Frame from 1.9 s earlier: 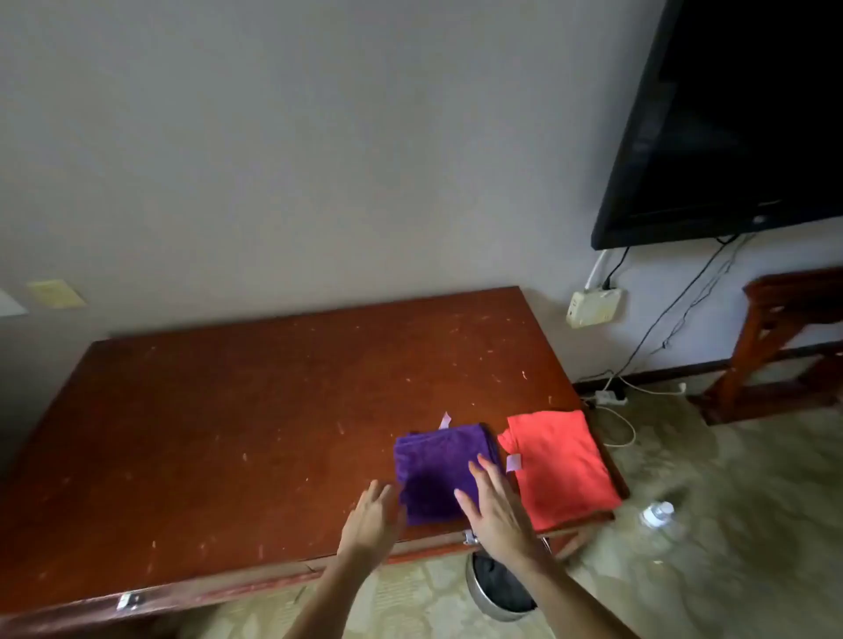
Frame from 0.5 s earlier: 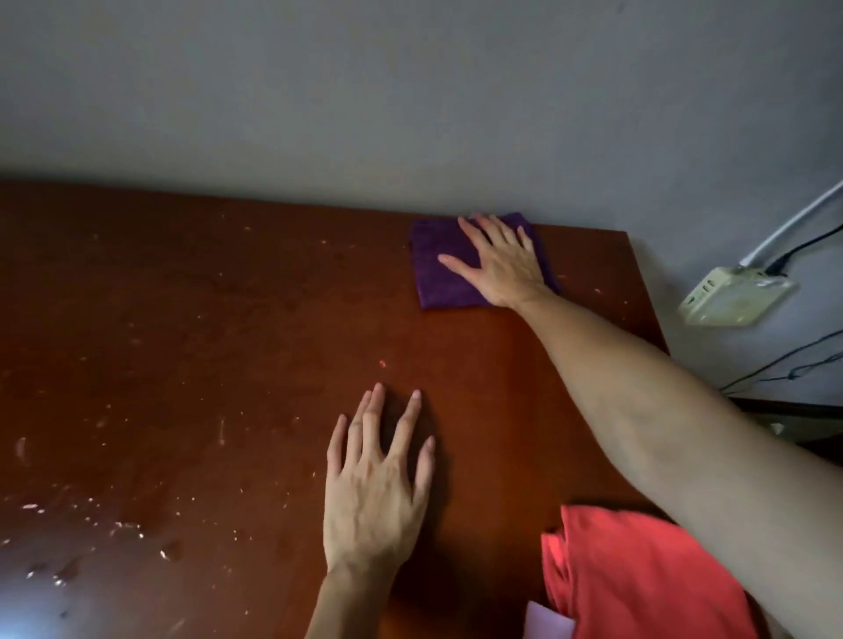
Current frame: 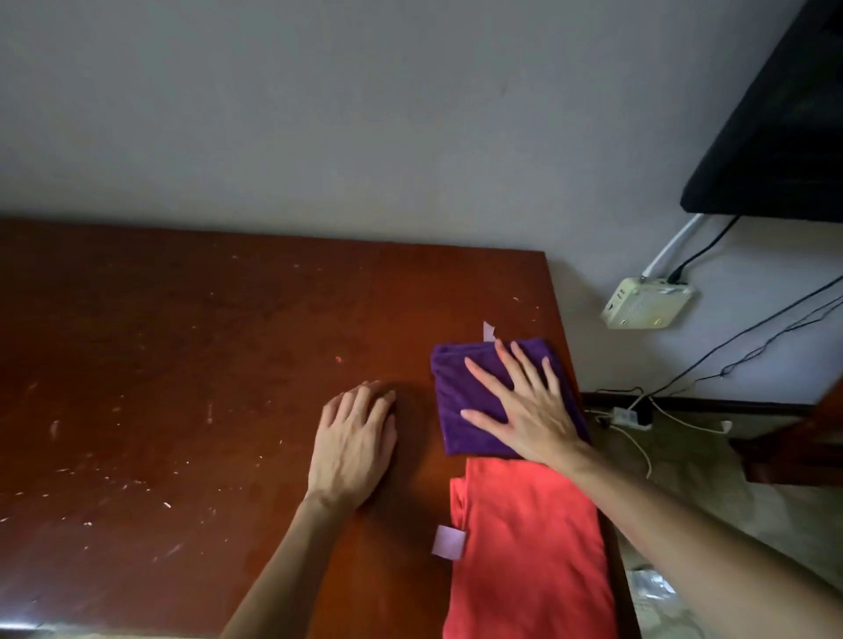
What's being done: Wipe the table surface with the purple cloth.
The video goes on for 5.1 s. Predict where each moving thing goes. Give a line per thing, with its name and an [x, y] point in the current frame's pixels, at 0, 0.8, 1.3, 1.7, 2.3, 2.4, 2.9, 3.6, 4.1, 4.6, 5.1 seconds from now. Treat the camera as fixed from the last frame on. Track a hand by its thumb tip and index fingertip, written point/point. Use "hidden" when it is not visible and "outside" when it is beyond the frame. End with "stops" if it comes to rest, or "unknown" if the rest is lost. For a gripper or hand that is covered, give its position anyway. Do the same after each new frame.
purple cloth: [507, 398] [495, 273] [489, 404] [408, 322] [369, 326] [348, 388] [276, 508] [301, 277] [129, 589] [169, 402] [214, 278]
left hand: [387, 419]/[385, 398] [417, 405]/[416, 378] [371, 468]/[373, 448] [340, 511]/[355, 474] [300, 493]/[299, 486] [228, 500]/[218, 505] outside/[92, 537] [95, 638]/[110, 517] outside outside outside
right hand: [465, 407]/[470, 356] [464, 274]/[474, 246] [445, 432]/[451, 369] [352, 340]/[362, 294] [306, 344]/[323, 300] [278, 425]/[297, 366] [190, 539]/[222, 459] [237, 286]/[270, 255] outside/[75, 542] [88, 405]/[134, 354] [146, 280]/[184, 252]

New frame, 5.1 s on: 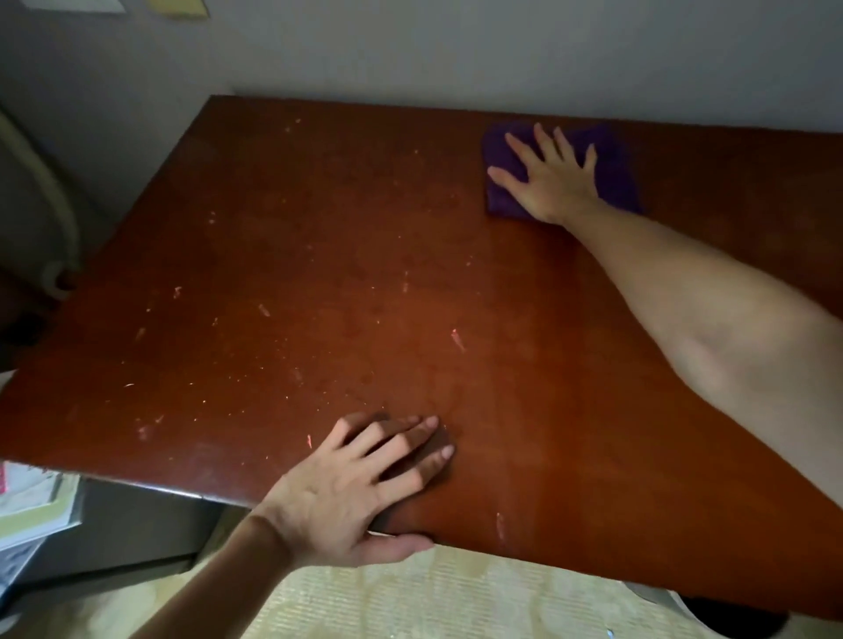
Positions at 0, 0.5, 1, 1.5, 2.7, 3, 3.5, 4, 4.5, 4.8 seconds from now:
purple cloth: [560, 171] [554, 483] [522, 344] [516, 149] [384, 422] [408, 223] [435, 128] [341, 402] [285, 404] [313, 195]
left hand: [428, 537]/[443, 445] [421, 511]/[421, 431] [393, 458]/[392, 403] [391, 445]/[387, 392] [247, 351]/[266, 309] [248, 352]/[265, 312] [247, 339]/[264, 304] [233, 340]/[263, 311] [111, 294]/[135, 270] [120, 283]/[145, 259]
right hand: [491, 171]/[512, 138] [455, 493]/[477, 412] [439, 339]/[458, 280] [450, 147]/[474, 119] [294, 422]/[323, 349] [332, 214]/[360, 173] [370, 127]/[391, 99] [263, 421]/[281, 354] [204, 404]/[237, 337] [244, 189]/[270, 152]

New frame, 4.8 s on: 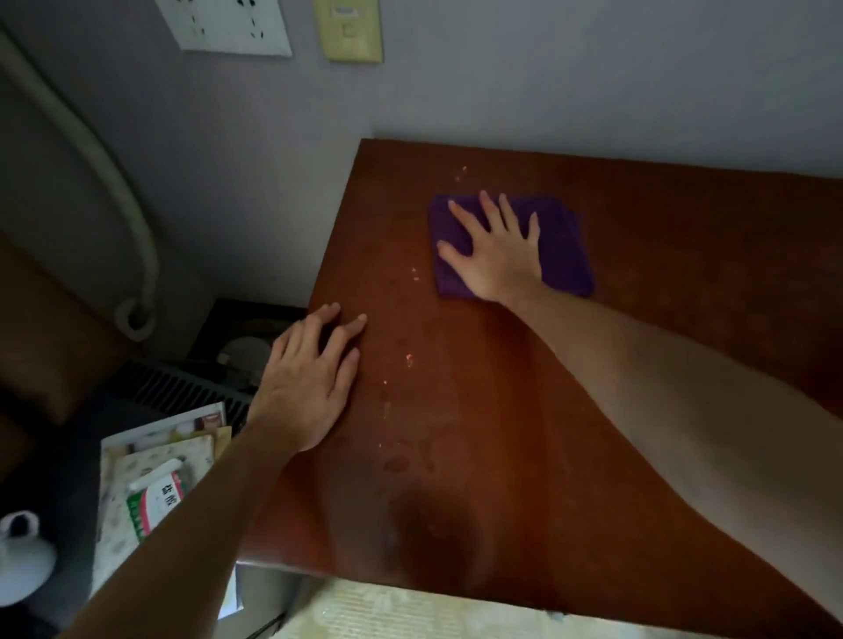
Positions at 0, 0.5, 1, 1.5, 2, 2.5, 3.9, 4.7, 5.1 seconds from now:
purple cloth: [510, 248] [491, 221] [446, 498] [426, 205] [411, 192] [355, 497] [531, 337] [573, 224] [571, 215]
left hand: [353, 352]/[357, 321] [347, 347]/[353, 320] [315, 377]/[325, 346] [315, 376]/[322, 344] [306, 365]/[317, 342] [199, 419]/[211, 426] [413, 336]/[410, 316] [474, 366]/[484, 325] [471, 363]/[479, 321]
right hand: [440, 242]/[456, 203] [434, 231]/[437, 193] [356, 518]/[362, 437] [366, 207]/[374, 170] [351, 199]/[358, 166] [267, 551]/[282, 457] [471, 340]/[483, 287] [515, 219]/[537, 185] [521, 216]/[533, 181]

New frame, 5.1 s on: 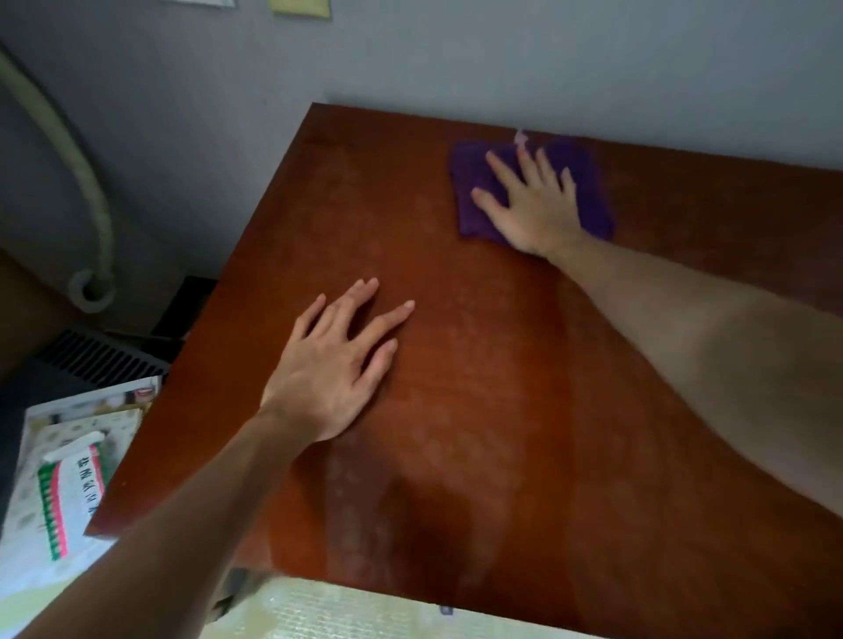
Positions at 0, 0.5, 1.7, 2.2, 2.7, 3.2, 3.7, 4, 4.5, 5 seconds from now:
purple cloth: [531, 191] [646, 541] [814, 555] [798, 341] [746, 195] outside outside outside outside outside
left hand: [390, 340]/[407, 296] [454, 367]/[448, 332] [529, 352]/[523, 310] [685, 370]/[663, 324] [680, 364]/[665, 315] [698, 368]/[664, 321] outside outside outside outside
right hand: [475, 189]/[494, 153] [560, 541]/[585, 453] [731, 553]/[753, 468] [738, 323]/[753, 275] [703, 190]/[716, 160] outside outside outside outside outside

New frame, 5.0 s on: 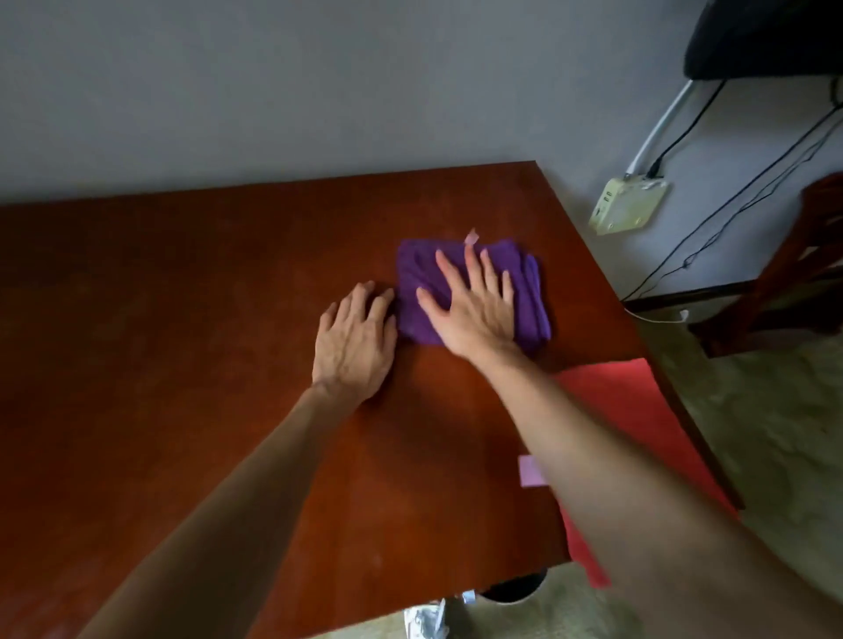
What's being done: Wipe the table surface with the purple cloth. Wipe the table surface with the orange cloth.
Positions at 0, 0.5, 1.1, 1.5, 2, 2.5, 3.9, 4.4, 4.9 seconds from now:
purple cloth: [472, 294] [499, 201] [532, 290] [453, 248] [433, 445] [439, 470] stops
orange cloth: [630, 455] [630, 455] [630, 455] [630, 455] [630, 455] [633, 455] [506, 185] [512, 338] [454, 246]
left hand: [389, 321]/[384, 297] [402, 310]/[396, 283] [333, 347]/[338, 312] [329, 350]/[332, 314] [302, 386]/[306, 367] [399, 476]/[409, 443] [482, 426]/[469, 393] [484, 431]/[473, 398] [297, 373]/[291, 343]
right hand: [419, 299]/[439, 260] [464, 201]/[470, 174] [485, 297]/[494, 256] [406, 251]/[420, 216] [373, 464]/[395, 397] [558, 502]/[546, 443] [473, 191]/[474, 162] [492, 364]/[469, 316] [418, 256]/[413, 218]

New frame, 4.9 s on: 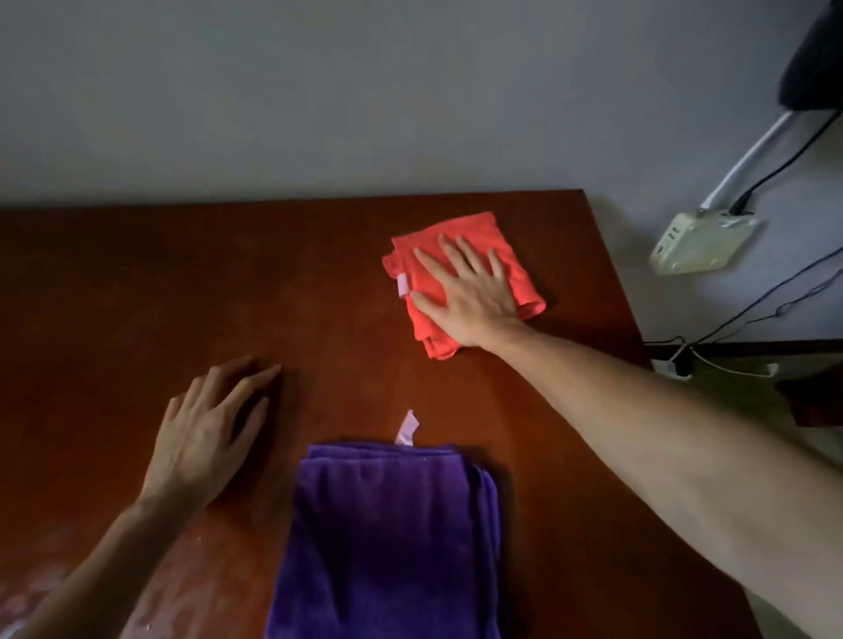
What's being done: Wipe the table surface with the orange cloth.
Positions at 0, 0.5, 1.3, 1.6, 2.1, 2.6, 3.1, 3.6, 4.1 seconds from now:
orange cloth: [462, 281] [425, 242] [376, 314] [365, 241] [292, 326] [194, 423] [260, 228] [174, 589] [155, 381]
left hand: [263, 404]/[270, 369] [240, 380]/[257, 348] [161, 368]/[168, 331] [162, 367]/[166, 327] [163, 365]/[168, 328] [58, 381]/[83, 340] [59, 381]/[85, 340] [27, 407]/[48, 372] outside/[11, 363]
right hand: [415, 291]/[421, 248] [382, 252]/[394, 215] [324, 322]/[340, 273] [320, 249]/[336, 211] [241, 328]/[271, 282] [135, 436]/[172, 373] [217, 236]/[236, 202] [117, 599]/[144, 517] [99, 401]/[133, 346]

